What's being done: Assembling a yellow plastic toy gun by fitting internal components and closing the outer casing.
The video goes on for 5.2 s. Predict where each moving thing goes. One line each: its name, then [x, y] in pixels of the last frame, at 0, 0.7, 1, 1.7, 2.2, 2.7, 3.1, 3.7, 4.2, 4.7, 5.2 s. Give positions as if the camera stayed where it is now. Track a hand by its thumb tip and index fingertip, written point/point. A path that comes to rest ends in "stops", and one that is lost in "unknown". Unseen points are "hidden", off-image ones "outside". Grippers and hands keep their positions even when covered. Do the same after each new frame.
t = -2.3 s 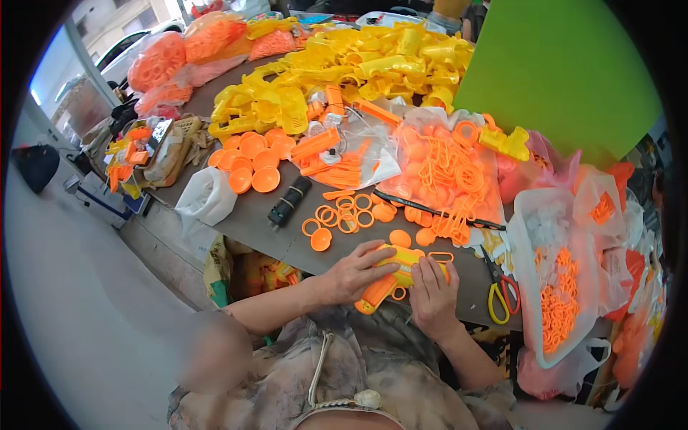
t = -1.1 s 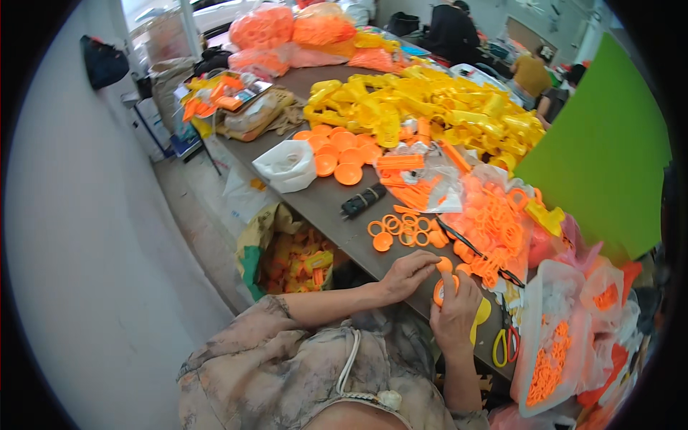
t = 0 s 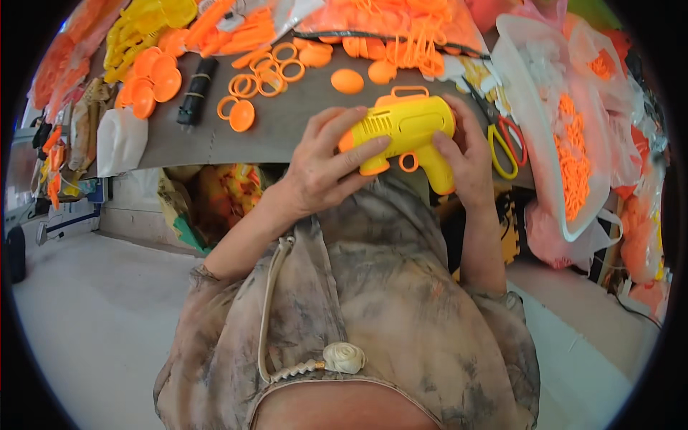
assembled yellow and orange toy gun: [406, 131] [376, 131] [380, 126] [376, 129] [378, 127] [376, 129] [375, 129] [378, 129] [397, 143] stops
orange oval trim ring: [410, 92] [421, 100] [437, 113] [384, 119] [386, 121] [383, 122] [383, 125] [384, 123] [397, 125] stops
yellow BUBBLE sticker: hidden hidden hidden hidden hidden hidden hidden [481, 90] [478, 101] [422, 125] [432, 118]
left hand: [370, 169]/[386, 141] [327, 166]/[341, 123] [335, 160]/[351, 114] [357, 142]/[364, 103] [364, 145]/[382, 121] [348, 141]/[346, 91] [335, 133]/[332, 91] [336, 133]/[336, 94] [407, 109]/[405, 78] [399, 107]/[394, 121] [396, 110]/[390, 104]
right hand: [435, 136]/[442, 99] [425, 108]/[424, 94] [440, 121]/[448, 112] [399, 106]/[403, 102] [403, 115]/[408, 109] [491, 102]/[493, 96] [480, 99]/[488, 91] [492, 94]/[494, 94] [501, 105]/[482, 103] [449, 133]/[466, 115] [447, 136]/[457, 120]

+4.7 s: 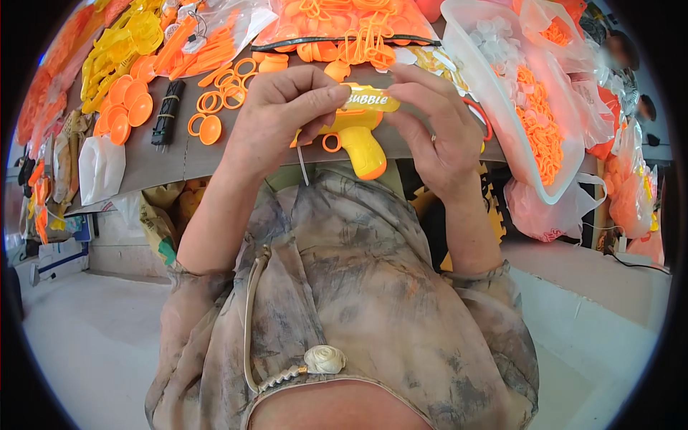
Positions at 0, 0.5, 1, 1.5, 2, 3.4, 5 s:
assembled yellow and orange toy gun: [350, 127] [350, 127] [342, 118] [340, 118] [345, 116] [347, 139] [187, 243]
yellow BUBBLE sticker: [368, 99] [379, 94] [353, 108] [347, 109] [347, 113] hidden hidden
left hand: [343, 86]/[342, 102] [343, 92]/[339, 89] [311, 139]/[324, 114] [312, 142]/[330, 115] [308, 145]/[331, 117] [333, 172]/[318, 99] [185, 244]/[193, 239]
right hand: [396, 103]/[407, 80] [398, 109]/[402, 89] [378, 114]/[376, 80] [367, 115]/[364, 82] [375, 112]/[374, 90] [368, 140]/[370, 93] [297, 166]/[283, 146]

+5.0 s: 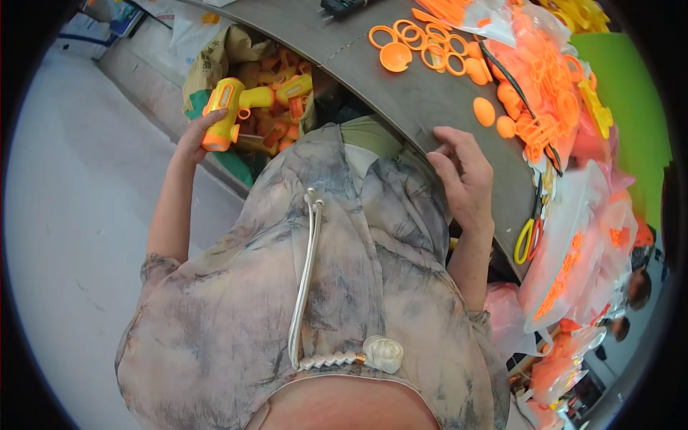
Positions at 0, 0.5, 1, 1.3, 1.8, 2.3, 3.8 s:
yellow toy gun casing half: [597, 107] [597, 107] [597, 107] [597, 107] [597, 107] [597, 107] [469, 155]
left hand: [226, 111]/[233, 112] [239, 123]/[224, 99] [241, 84]/[245, 79] [242, 89]/[238, 77] outside outside [459, 142]/[470, 126]
right hand: [428, 158]/[434, 132] [428, 147]/[433, 129] [424, 153]/[431, 138] [427, 150]/[433, 136] [422, 145]/[426, 134] [598, 133]/[605, 129] [468, 200]/[497, 176]

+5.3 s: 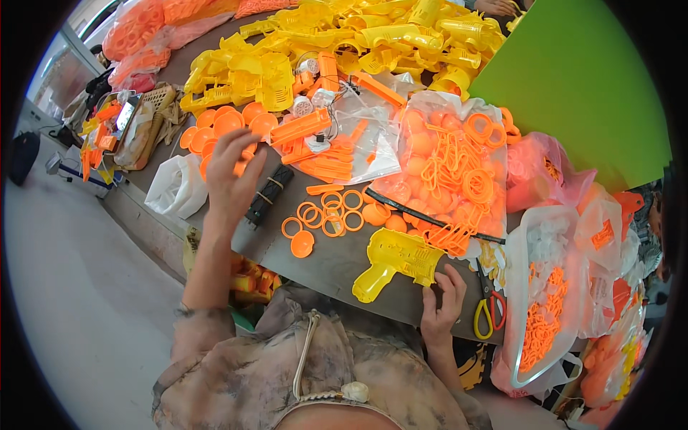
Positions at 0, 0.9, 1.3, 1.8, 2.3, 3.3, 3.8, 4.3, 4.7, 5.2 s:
white motor unit with wired orange battery holder: [376, 89] [373, 87] [380, 84] [337, 10] [340, 42] [408, 100] [467, 90] [525, 138] [517, 148] [508, 118]
left hand: [262, 153]/[258, 136] [336, 73]/[349, 65] [354, 76]/[361, 70] [342, 26]/[344, 23] [336, 41]/[338, 38] [327, 72]/[332, 72] [335, 64]/[350, 79] [483, 94]/[472, 80] [475, 136]/[475, 116] [466, 99]/[482, 108]
right hand: [425, 289]/[435, 276] [435, 287]/[442, 276] [436, 287]/[440, 277] [436, 285]/[441, 273] [457, 275]/[463, 264] [398, 89]/[403, 76] [456, 66]/[453, 47] [500, 116]/[476, 46] [516, 98]/[508, 23] [506, 198]/[515, 173]

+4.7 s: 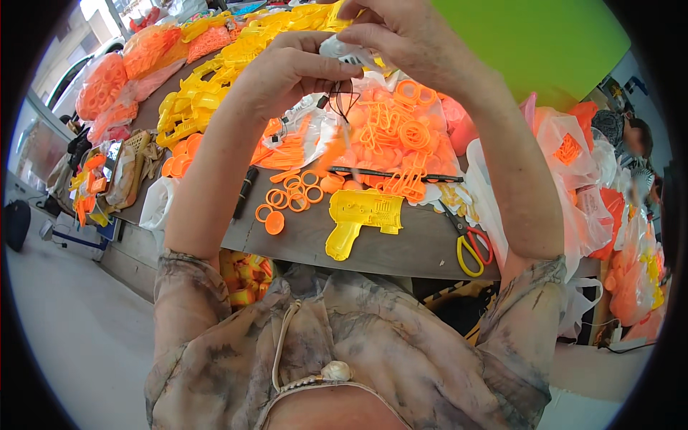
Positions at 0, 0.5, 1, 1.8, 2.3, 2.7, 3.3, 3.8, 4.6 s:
white motor unit with wired orange battery holder: [344, 51] [361, 50] [355, 69] [336, 93] [350, 95] [345, 99] [350, 91] [350, 81] [347, 81]
left hand: [350, 71]/[357, 63] [346, 55]/[368, 59] [339, 66]/[363, 68] [332, 73]/[340, 76] [349, 78]/[355, 82] [351, 83]/[354, 89] [359, 80]/[362, 87] [355, 69]/[357, 75] [341, 65]/[355, 74]
right hand: [348, 30]/outside [405, 110]/[409, 91] [376, 127]/[391, 107] [384, 142]/[382, 132] [379, 129]/[382, 113] [374, 122]/[378, 109] [375, 116]/[380, 109] [359, 163]/[371, 153] [397, 118]/[399, 98]

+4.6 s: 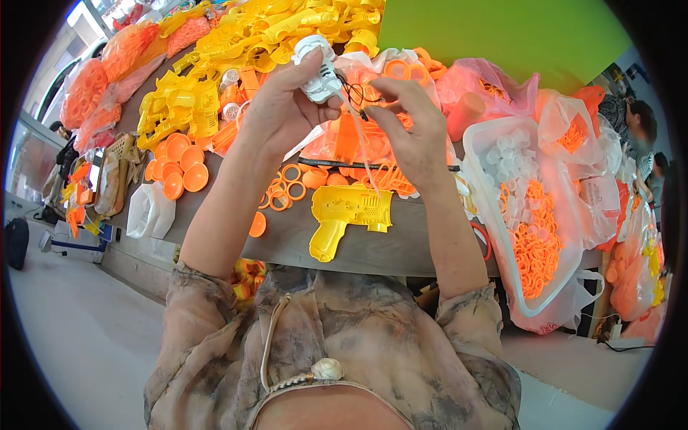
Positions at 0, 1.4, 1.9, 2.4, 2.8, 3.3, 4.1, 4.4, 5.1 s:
white motor unit with wired orange battery holder: [317, 69] [331, 92] [337, 97] [340, 100] [337, 99] [347, 110] [347, 109] stops
left hand: [309, 51]/[327, 59] [332, 74]/[345, 82] [350, 86]/[353, 87] [354, 90]/[353, 93] [338, 87]/[350, 96] [353, 127]/[364, 106] [365, 129]/[356, 107] [363, 129]/[353, 107] [361, 129]/[347, 102]
right hand: [380, 107]/[380, 85] [365, 132]/[370, 122] [369, 122]/[373, 117] [370, 132]/[368, 122] [391, 113]/[391, 106] [414, 104]/[409, 86] [384, 128]/[375, 108] [382, 135]/[367, 113] [381, 127]/[366, 107]

